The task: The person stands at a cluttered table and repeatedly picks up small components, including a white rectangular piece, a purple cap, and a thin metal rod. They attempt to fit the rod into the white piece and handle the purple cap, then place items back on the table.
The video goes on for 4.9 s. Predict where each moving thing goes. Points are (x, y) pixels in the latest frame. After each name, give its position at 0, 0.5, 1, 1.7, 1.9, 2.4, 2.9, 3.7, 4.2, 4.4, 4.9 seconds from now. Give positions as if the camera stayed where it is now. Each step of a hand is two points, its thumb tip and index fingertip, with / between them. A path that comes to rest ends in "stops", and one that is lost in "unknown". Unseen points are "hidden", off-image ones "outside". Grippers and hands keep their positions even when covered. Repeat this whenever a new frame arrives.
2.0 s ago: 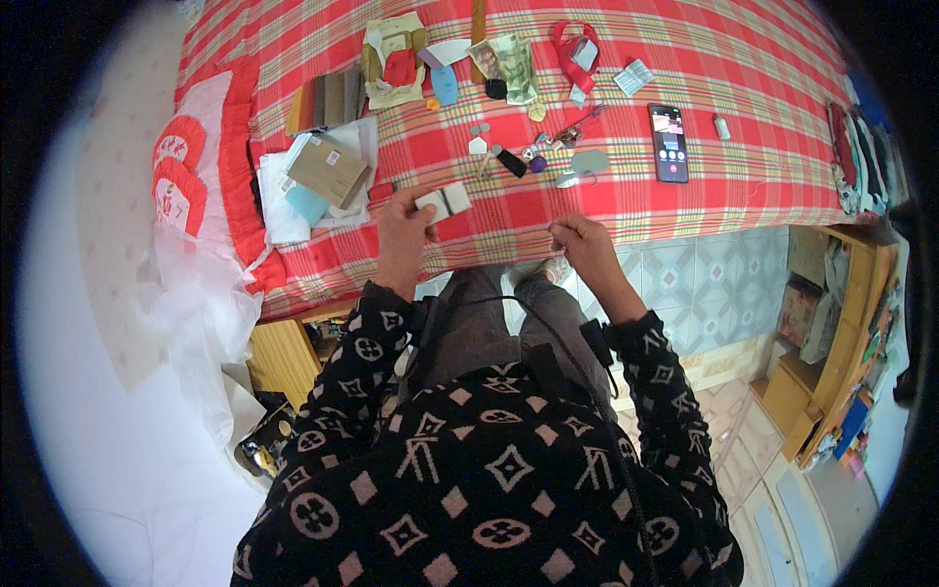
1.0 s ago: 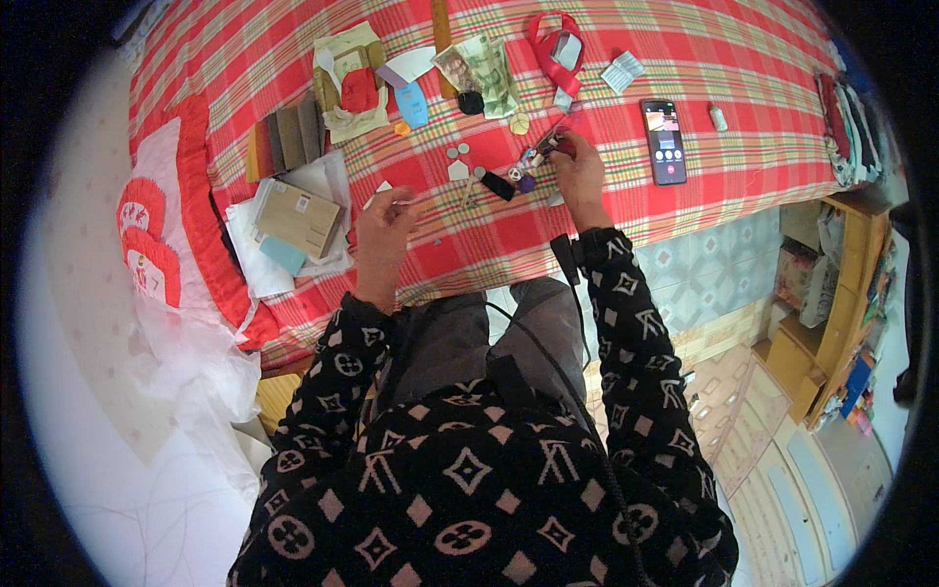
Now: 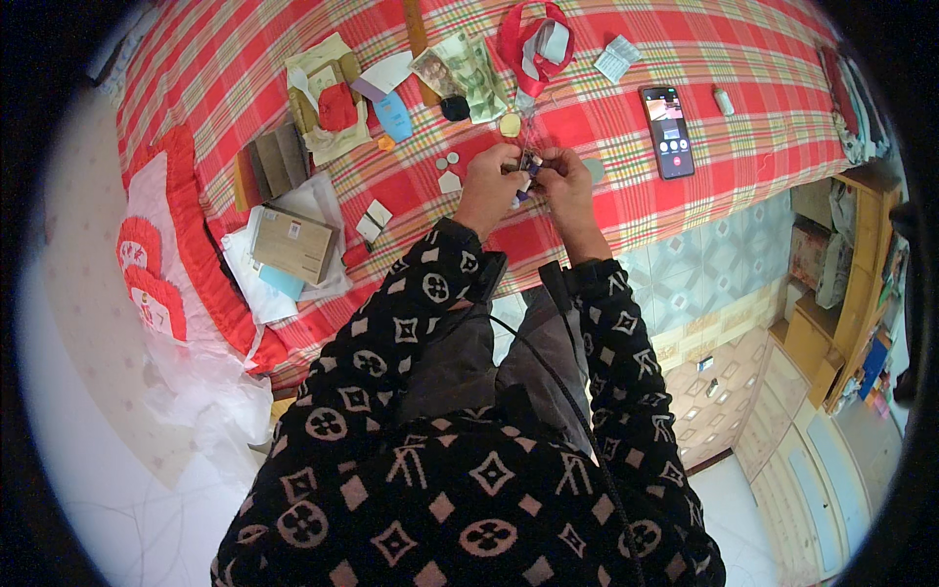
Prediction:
silver metal thread snips: (527, 156) (531, 157) (540, 160) (518, 165) (522, 171) (526, 176) (502, 185) (580, 162) (601, 180) (597, 186) (612, 189)
red cord loop with metal rings: (558, 127) (554, 130) (561, 138) (580, 127) stops
small dark and cream stick: (536, 163) (553, 183) (550, 170) (546, 153) (544, 148) (549, 154) (591, 154) stops
left hand: (525, 176)/(522, 159) (515, 173)/(520, 162) (519, 181)/(519, 179) (493, 188)/(493, 193) (501, 188)/(502, 191) (502, 195)/(500, 199) (476, 205)/(478, 210) (504, 200)/(507, 199) (516, 190)/(522, 182) (527, 194)/(532, 184) (529, 193)/(538, 177)
right hand: (540, 169)/(538, 154) (558, 163)/(548, 151) (532, 175)/(534, 165) (568, 146)/(579, 123) (539, 157)/(541, 146) (547, 152)/(545, 157) (620, 145)/(614, 144) (587, 147)/(589, 163) (578, 181)/(570, 173) (551, 193)/(551, 183) (571, 182)/(566, 175)

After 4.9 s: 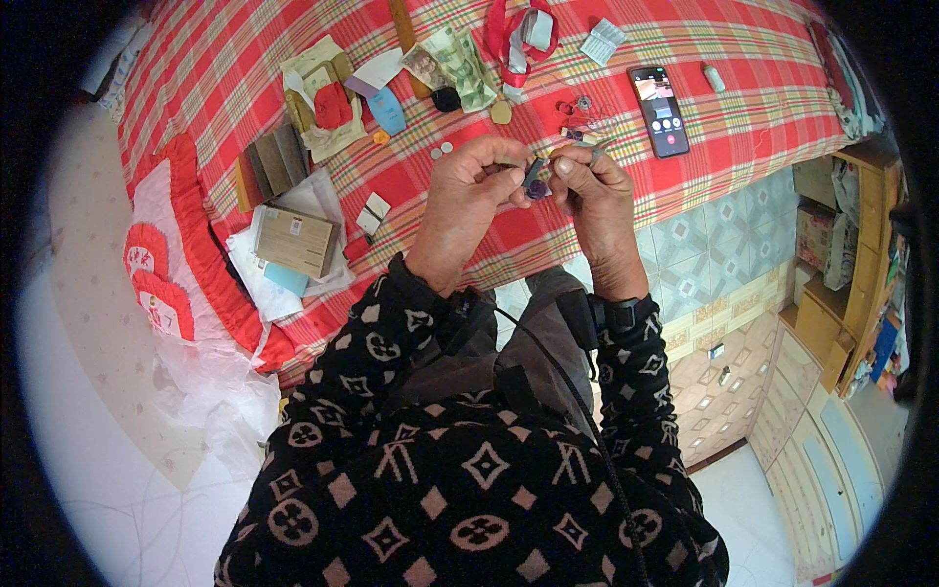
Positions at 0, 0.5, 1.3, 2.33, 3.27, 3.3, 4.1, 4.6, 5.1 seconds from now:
silver metal thread snips: (594, 157) (588, 161) (625, 166) (624, 179) (640, 172) (641, 172) (645, 172) (661, 189) (683, 200)
small flat gray needle case: (536, 166) (531, 164) (566, 169) (592, 160) (568, 166) (568, 166) (578, 165) (588, 178) (596, 189)
left hand: (520, 173)/(527, 157) (518, 163)/(520, 145) (436, 141)/(427, 123) (427, 116)/(435, 106) (573, 183)/(570, 161) (573, 183)/(570, 164) (566, 172)/(571, 183) (575, 182)/(578, 186) (576, 201)/(586, 180)
right hand: (560, 161)/(556, 154) (551, 169)/(544, 161) (589, 165)/(583, 154) (615, 162)/(604, 151) (599, 172)/(591, 160) (599, 172)/(591, 160) (600, 174)/(608, 153) (605, 185)/(603, 170) (638, 189)/(635, 182)

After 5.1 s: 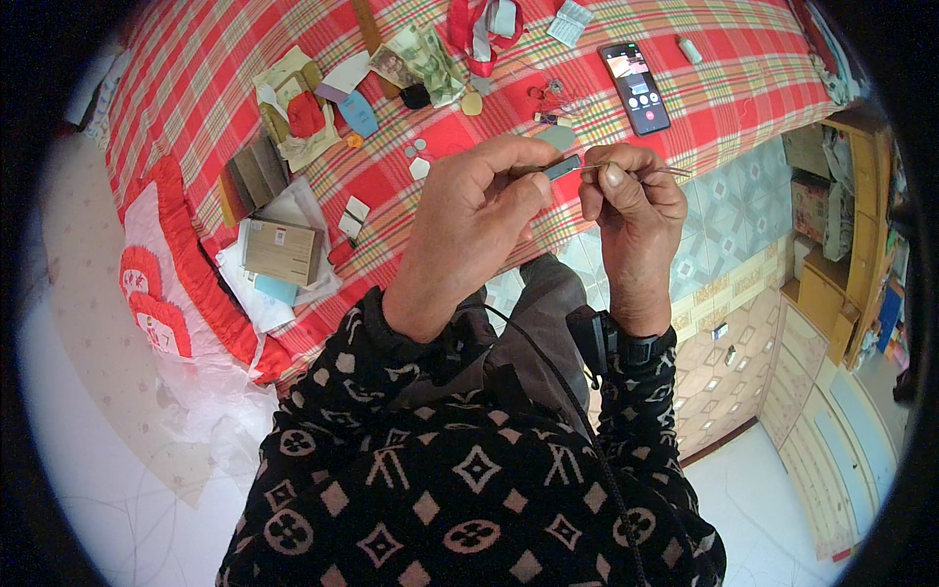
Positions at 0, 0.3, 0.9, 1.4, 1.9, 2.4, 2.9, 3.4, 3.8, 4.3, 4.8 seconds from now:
silver metal thread snips: (657, 170) (664, 176) (671, 184) (671, 190) (668, 195) (676, 189) (678, 191) (675, 188) (680, 185) (706, 192) (703, 208)
small flat gray needle case: (562, 167) (561, 170) (570, 176) (578, 181) (583, 184) (583, 183) (580, 180) (582, 182) (580, 183) (570, 180) (606, 217)
thin metal needle: (591, 166) (596, 168) (604, 177) (609, 181) (607, 186) (610, 184) (608, 182) (608, 185) (615, 183) (650, 182) (633, 199)
left hand: (541, 182)/(551, 159) (541, 184)/(550, 159) (550, 192)/(559, 167) (562, 197)/(570, 170) (570, 195)/(576, 179) (572, 192)/(576, 178) (572, 184)/(575, 178) (569, 188)/(575, 176) (563, 188)/(575, 175) (554, 185)/(576, 168) (593, 211)/(604, 202)
right hand: (608, 163)/(605, 157) (619, 166)/(612, 161) (623, 175)/(613, 165) (623, 179)/(616, 170) (614, 187)/(607, 181) (619, 184)/(609, 174) (620, 185)/(613, 172) (621, 182)/(610, 169) (633, 180)/(625, 176) (667, 181)/(656, 177) (656, 198)/(651, 192)

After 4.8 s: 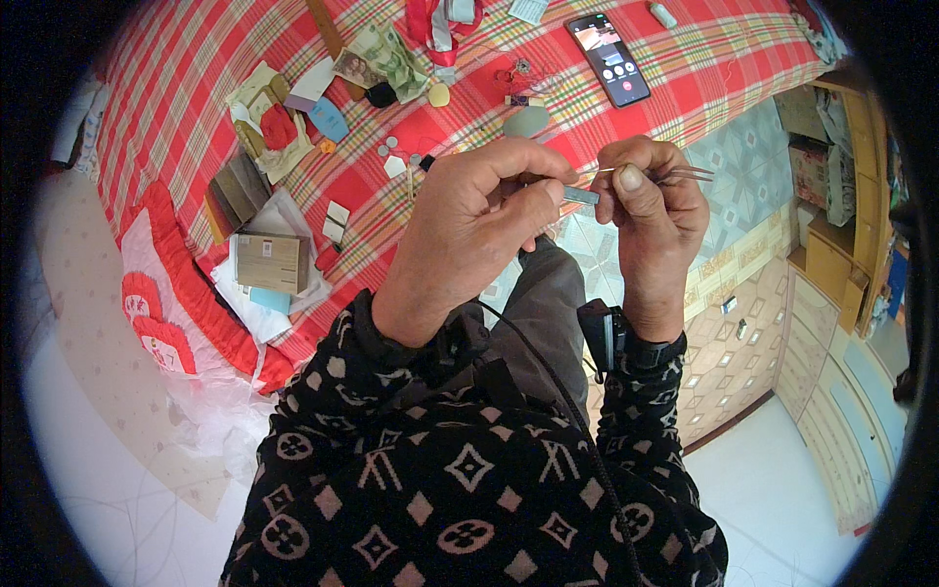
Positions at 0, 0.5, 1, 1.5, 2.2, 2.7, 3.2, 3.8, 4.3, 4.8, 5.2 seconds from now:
silver metal thread snips: (679, 173) (654, 174) (650, 158) (625, 192) (759, 399) (747, 408) (725, 401) (730, 411) (728, 406) (722, 403) (731, 389)
small flat gray needle case: (578, 195) (568, 195) (420, 122) stops
thin metal needle: (599, 172) (575, 177) (599, 152) (690, 264) (758, 404) hidden hidden hidden hidden hidden hidden
left hand: (553, 189)/(567, 179) (548, 183)/(552, 179) (427, 127)/(420, 110) (590, 205)/(597, 180) (752, 419)/(769, 390) (757, 435)/(765, 407) (734, 433)/(746, 399) (730, 426)/(739, 400) (721, 428)/(733, 406) (725, 415)/(737, 399) (726, 399)/(737, 383)
right hand: (624, 168)/(619, 162) (605, 171)/(604, 166) (624, 151)/(613, 162) (617, 177)/(597, 202) (754, 406)/(755, 396) (740, 414)/(752, 407) (716, 412)/(728, 408) (722, 420)/(732, 413) (705, 419)/(720, 421) (710, 413)/(720, 412) (711, 403)/(719, 413)

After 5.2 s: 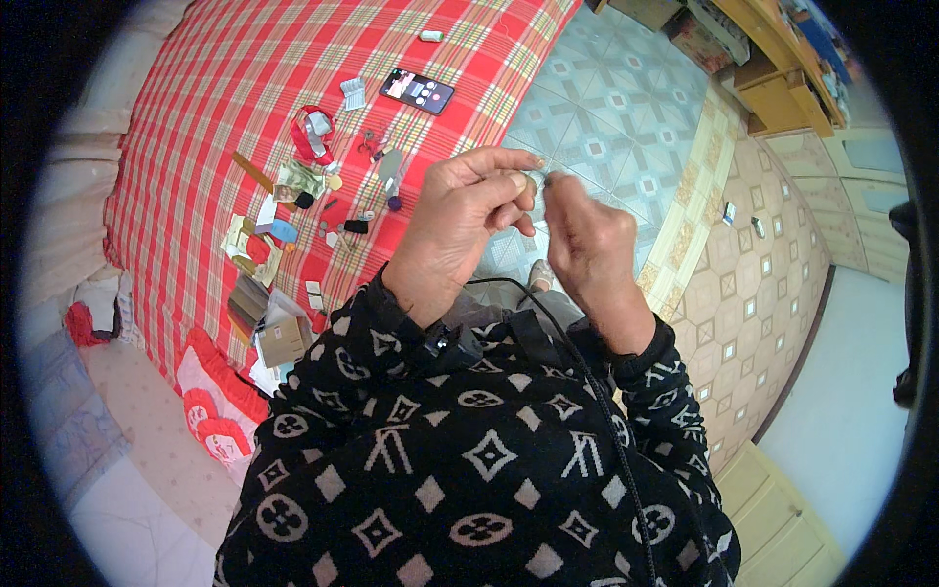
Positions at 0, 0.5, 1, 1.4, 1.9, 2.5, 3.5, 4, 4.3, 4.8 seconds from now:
silver metal thread snips: (544, 176) (525, 174) (533, 163) (522, 165) (515, 169) (528, 169) (566, 150) (569, 151) (591, 147) (542, 182)
left hand: (519, 179)/(535, 166) (508, 170)/(524, 158) (503, 161)/(520, 151) (501, 161)/(519, 150) (497, 166)/(512, 155) (501, 174)/(518, 163) (523, 176)/(536, 160) (529, 189)/(535, 179) (524, 187)/(528, 194) (523, 180)/(525, 189)
right hand: (551, 206)/(557, 203) (539, 200)/(548, 197) (539, 191)/(546, 190) (536, 189)/(543, 189) (531, 192)/(538, 191) (537, 198)/(543, 195) (557, 160)/(549, 166) (552, 163)/(549, 178) (572, 158)/(566, 171) (545, 201)/(547, 200)

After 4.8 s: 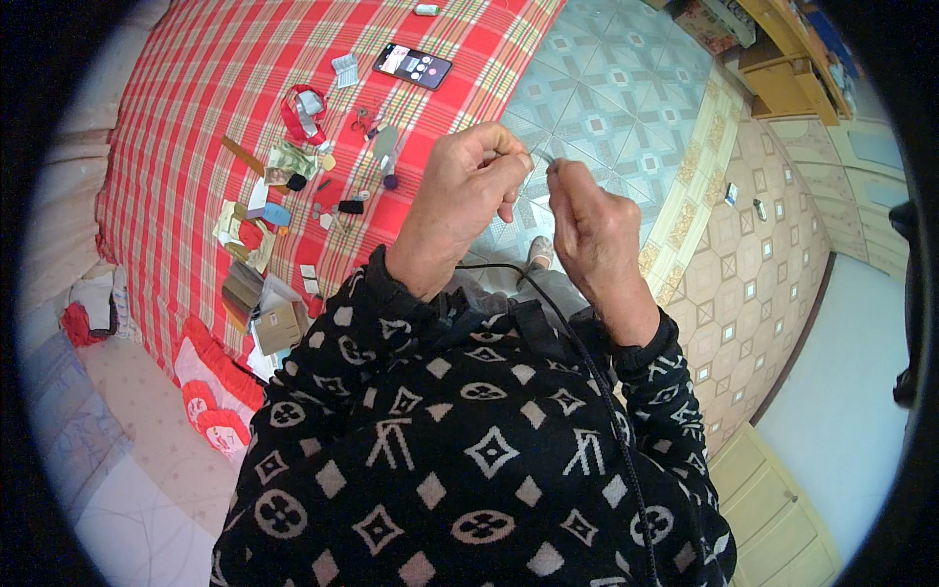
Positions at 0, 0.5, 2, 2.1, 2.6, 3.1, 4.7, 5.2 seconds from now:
silver metal thread snips: (550, 161) (549, 149) (532, 139) (523, 142) (526, 137) (554, 119) (553, 108) (503, 157)
left hand: (531, 159)/(533, 169) (524, 155)/(527, 164) (504, 138)/(524, 128) (503, 136)/(525, 127) (503, 136)/(520, 132) (509, 146)/(520, 147) (510, 160)/(512, 161) (483, 154)/(481, 161)
right hand: (553, 181)/(556, 180) (553, 181)/(563, 183) (536, 165)/(545, 166) (533, 164)/(542, 165) (535, 161)/(540, 161) (537, 142)/(535, 141) (536, 129)/(535, 140) (508, 168)/(510, 170)

